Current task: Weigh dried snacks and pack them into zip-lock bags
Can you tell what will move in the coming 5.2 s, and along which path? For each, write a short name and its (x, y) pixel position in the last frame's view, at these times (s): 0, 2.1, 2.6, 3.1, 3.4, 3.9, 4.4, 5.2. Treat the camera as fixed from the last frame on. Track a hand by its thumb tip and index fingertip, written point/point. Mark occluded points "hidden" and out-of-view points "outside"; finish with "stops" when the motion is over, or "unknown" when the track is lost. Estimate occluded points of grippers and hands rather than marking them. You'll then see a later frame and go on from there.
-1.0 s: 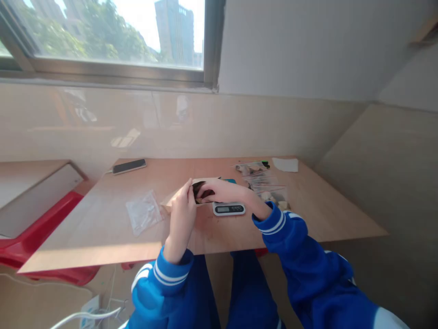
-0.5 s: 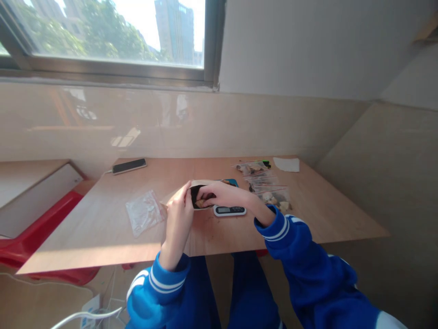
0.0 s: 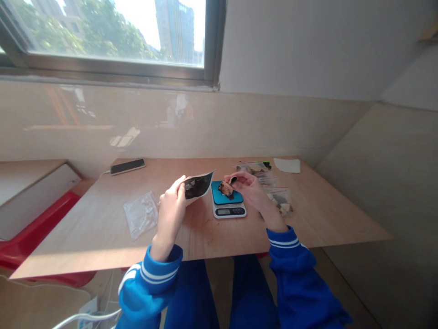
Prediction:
brown paper pouch with red label: (192, 189) (189, 192) (194, 188) (192, 182) (191, 182) (191, 182) (189, 181) (173, 175)
left hand: (183, 184)/(187, 177) (197, 187)/(201, 180) (192, 177)/(196, 176) (185, 172)/(189, 170) (183, 172)/(187, 170) (184, 173)/(186, 170) (178, 175)/(180, 171) (159, 148)/(160, 159)

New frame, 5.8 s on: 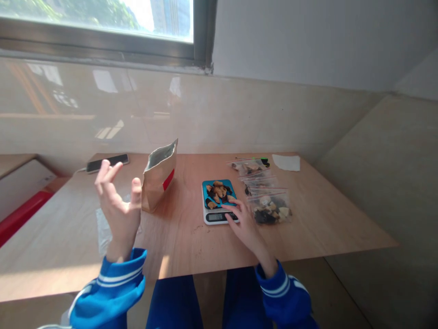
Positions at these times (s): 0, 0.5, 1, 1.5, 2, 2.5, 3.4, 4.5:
clear zip-lock bag: (108, 225) (108, 225) (108, 225) (108, 225) (118, 220) (155, 232) (177, 220) (192, 198)
bunch of dried snack slices: (219, 194) (219, 194) (219, 194) (219, 194) (219, 194) (219, 194) (217, 196) (204, 189)
single dark-edged dried snack slice: hidden hidden hidden (241, 190) (251, 234) (250, 229) stops
left hand: (140, 182)/(121, 164) (125, 233)/(128, 222) (128, 237)/(134, 228) (124, 240)/(128, 230) (139, 221)/(140, 215) (153, 250)/(137, 230) (170, 227)/(166, 218) (194, 204)/(190, 199)
right hand: (228, 216)/(223, 209) (211, 194)/(211, 192) (209, 194)/(207, 189) (240, 193)/(235, 185) (259, 237)/(251, 229) (191, 239)/(192, 222) (214, 200)/(210, 185) (197, 174)/(192, 172)

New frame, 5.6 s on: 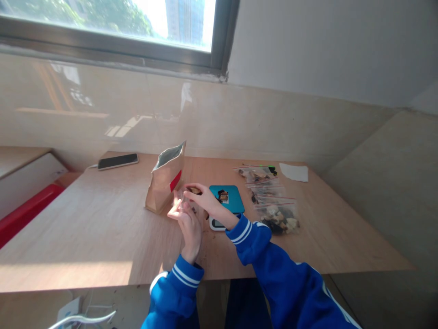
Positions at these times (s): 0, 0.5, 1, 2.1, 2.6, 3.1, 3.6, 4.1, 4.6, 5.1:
clear zip-lock bag: (191, 205) (186, 207) (176, 209) (180, 213) (186, 213) (192, 213) (198, 213) (210, 213) (217, 221) (220, 229)
bunch of dried snack slices: (194, 194) (188, 204) (179, 212) (181, 216) (187, 216) (194, 215) (200, 214) (218, 217) (221, 230) (225, 238)
left hand: (186, 202)/(179, 197) (176, 206)/(173, 202) (164, 221)/(163, 211) (164, 216)/(160, 214) unknown
right hand: (184, 192)/(183, 188) (201, 177)/(191, 172) (196, 218)/(192, 218) (223, 196)/(217, 197) (205, 194)/(197, 188) (231, 202)/(229, 199) (221, 189)/(214, 177) (235, 194)/(231, 196) (244, 214)/(235, 213) (253, 214)/(248, 211)

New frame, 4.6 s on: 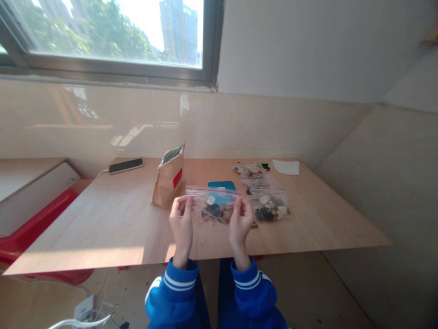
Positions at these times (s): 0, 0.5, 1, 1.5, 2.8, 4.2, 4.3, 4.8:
clear zip-lock bag: (214, 206) (215, 210) (213, 218) (209, 223) (214, 222) (216, 226) (216, 228) (218, 231)
bunch of dried snack slices: (217, 212) (220, 216) (217, 225) (211, 231) (215, 228) (219, 233) (220, 235) (223, 238)
left hand: (197, 199)/(197, 200) (192, 203)/(194, 206) (181, 206)/(182, 210) (182, 210)/(184, 213) (186, 207)/(191, 209) (200, 215)/(199, 221) stops
right hand: (235, 198)/(229, 200) (242, 197)/(239, 197) (250, 204)/(242, 201) (236, 207)/(232, 207) (238, 208)/(236, 203) (234, 214)/(232, 214) (234, 214)/(232, 214) (238, 214)/(232, 216)

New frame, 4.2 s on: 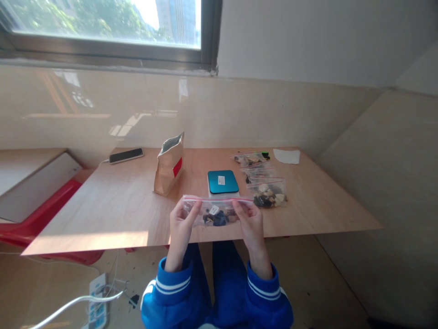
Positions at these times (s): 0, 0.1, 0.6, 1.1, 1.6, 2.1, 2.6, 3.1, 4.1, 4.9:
left hand: (200, 201)/(199, 207) (200, 202)/(199, 207) (198, 201)/(198, 208) (200, 201)/(200, 205) (202, 208)/(202, 207) (199, 204)/(197, 207) (199, 205)/(199, 205) (205, 208)/(205, 209) (207, 206)/(207, 207) (212, 206)/(211, 207)
right hand: (232, 201)/(230, 201) (232, 201)/(230, 201) (236, 201)/(230, 203) (238, 200)/(232, 204) (236, 202)/(235, 201) (232, 206)/(230, 205) (235, 204)/(231, 205) (226, 206)/(225, 207) (220, 205)/(221, 206) (215, 205)/(217, 205)

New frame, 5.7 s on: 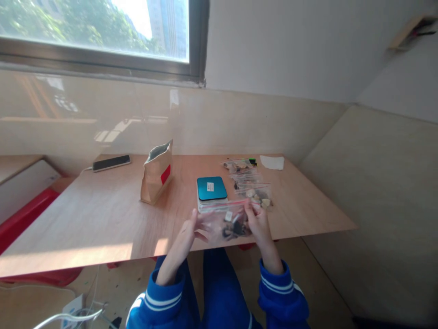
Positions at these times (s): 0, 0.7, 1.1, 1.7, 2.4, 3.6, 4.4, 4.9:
brown paper pouch with red label: (157, 174) (157, 174) (157, 174) (157, 174) (157, 174) (168, 179) stops
clear zip-lock bag: (224, 221) (254, 204) (259, 206) (257, 205) (258, 201) (258, 201) (257, 206) (268, 212)
bunch of dried snack slices: (234, 227) (251, 208) (259, 208) (259, 208) (260, 204) (260, 204) (258, 209) (269, 217)
left hand: (194, 209)/(210, 214) (158, 213)/(168, 218) (158, 221)/(167, 226) (161, 227)/(166, 234) (142, 198)/(143, 196) (151, 164)/(145, 162) (155, 174)/(147, 168) (158, 199)/(150, 197)
right hand: (248, 200)/(239, 214) (255, 199)/(259, 193) (271, 207)/(278, 198) (265, 218)/(269, 209) (244, 217)/(236, 213) (231, 203)/(227, 197) (248, 216)/(256, 205) (262, 214)/(263, 209)

